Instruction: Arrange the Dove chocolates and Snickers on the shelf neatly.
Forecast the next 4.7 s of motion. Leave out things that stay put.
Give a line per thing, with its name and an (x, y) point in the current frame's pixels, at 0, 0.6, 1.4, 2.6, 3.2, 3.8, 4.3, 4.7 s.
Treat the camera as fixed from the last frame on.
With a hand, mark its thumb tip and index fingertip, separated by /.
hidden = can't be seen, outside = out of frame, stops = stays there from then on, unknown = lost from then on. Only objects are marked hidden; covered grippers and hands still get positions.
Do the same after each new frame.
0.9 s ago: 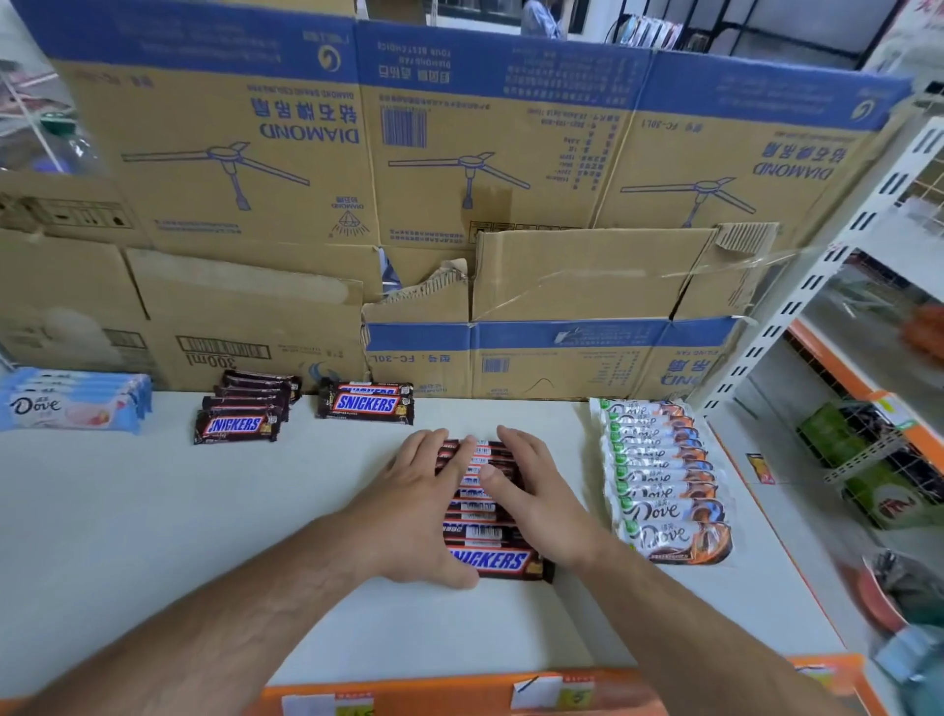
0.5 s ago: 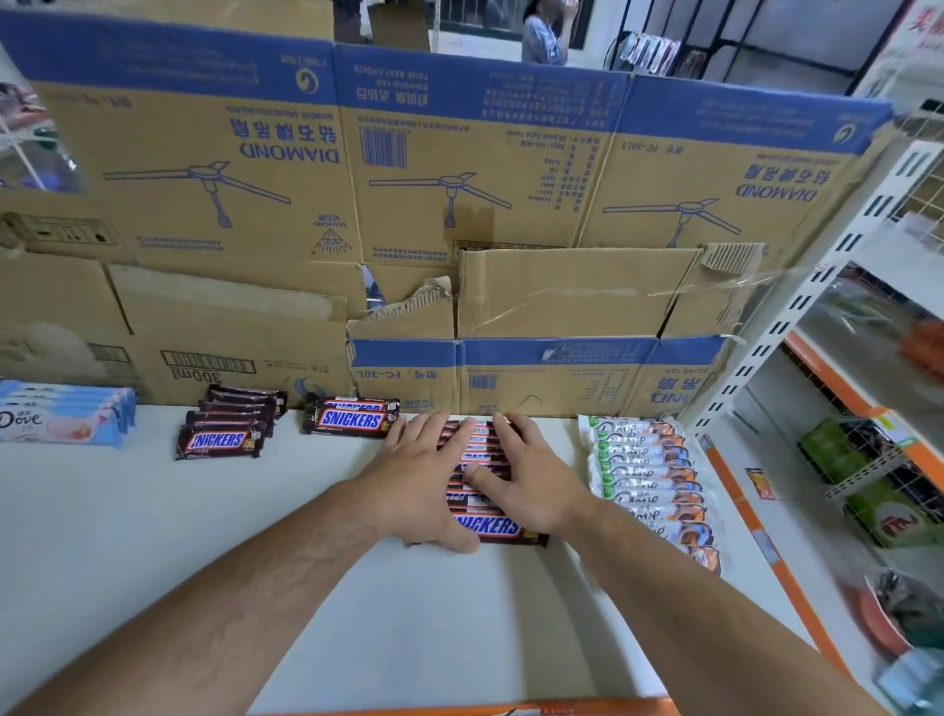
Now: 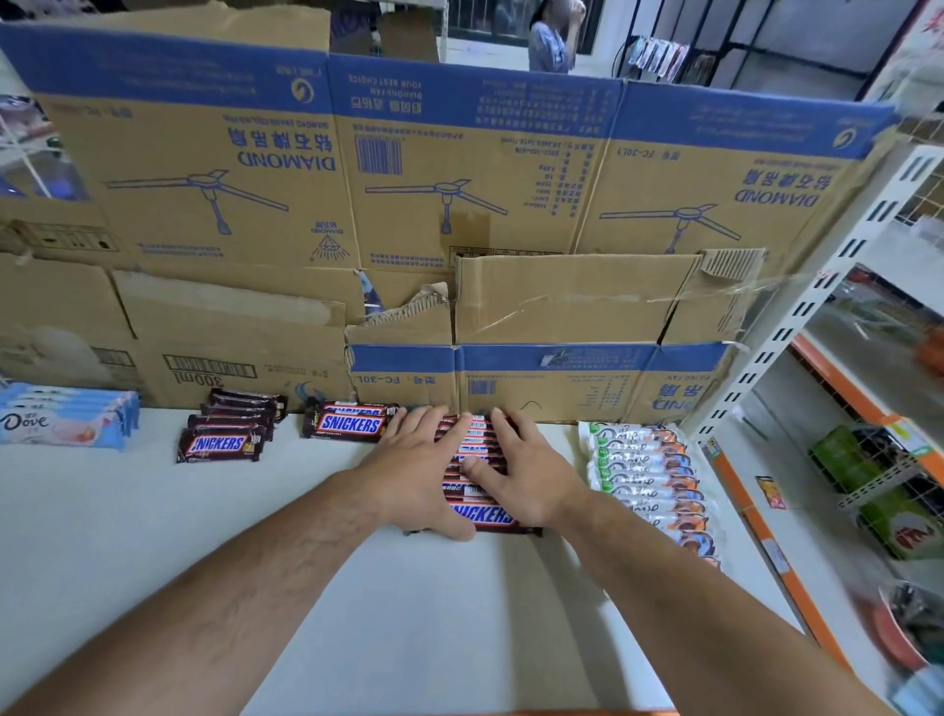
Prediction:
row of white Dove chocolate bars: (647, 492) (647, 492) (647, 492) (647, 492) (638, 511) (639, 510) (651, 518) (668, 540)
left hand: (476, 530)/(470, 407) (468, 487)/(464, 421) (419, 521)/(412, 482) (450, 528)/(449, 478) (642, 582)/(627, 481) (680, 585)/(643, 477) (681, 591)/(640, 442) (697, 603)/(647, 458)
right hand: (464, 458)/(497, 405) (469, 470)/(493, 419) (479, 506)/(497, 445) (495, 532)/(513, 480) (625, 495)/(625, 468) (632, 449)/(631, 443) (646, 477)/(641, 467) (677, 493)/(667, 456)

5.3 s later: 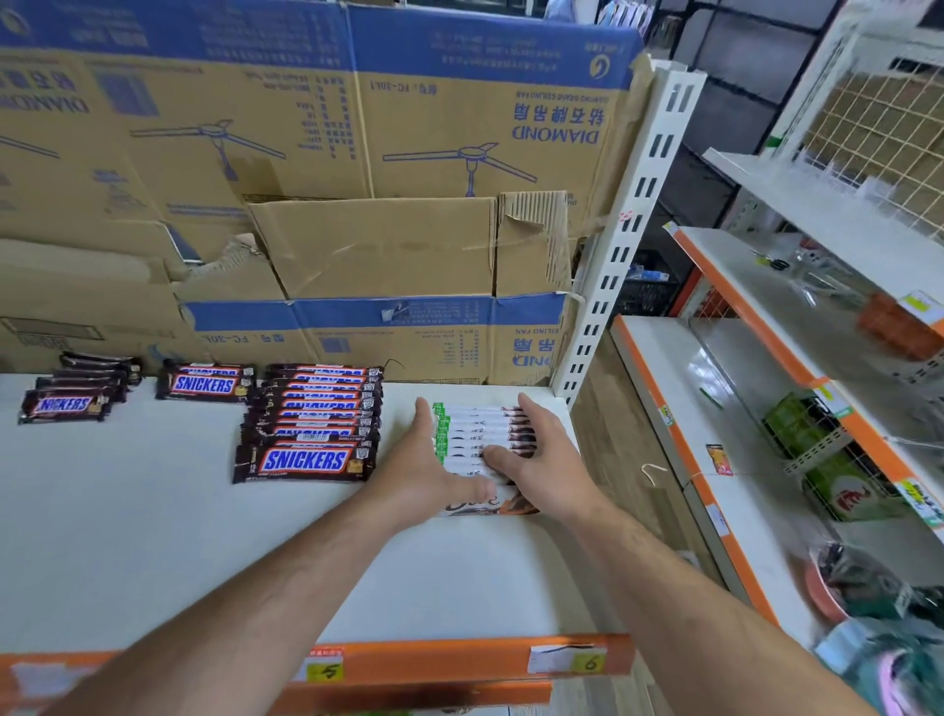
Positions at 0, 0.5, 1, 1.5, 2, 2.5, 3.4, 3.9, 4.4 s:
row of white Dove chocolate bars: (484, 456) (481, 458) (481, 458) (473, 458) (475, 460) (475, 460) (484, 456) (469, 432) (471, 422)
left hand: (494, 493)/(420, 395) (490, 487)/(440, 402) (493, 468)/(424, 394) (412, 404)/(462, 401) (427, 407)/(470, 428) (427, 402)/(463, 415) (470, 510)/(445, 395) (454, 475)/(438, 374) (477, 443)/(449, 375)
right hand: (484, 450)/(522, 396) (480, 457)/(522, 396) (485, 462)/(527, 396) (497, 434)/(524, 395) (496, 434)/(523, 396) (497, 444)/(527, 396) (491, 512)/(520, 404) (482, 488)/(506, 379) (473, 480)/(512, 370)

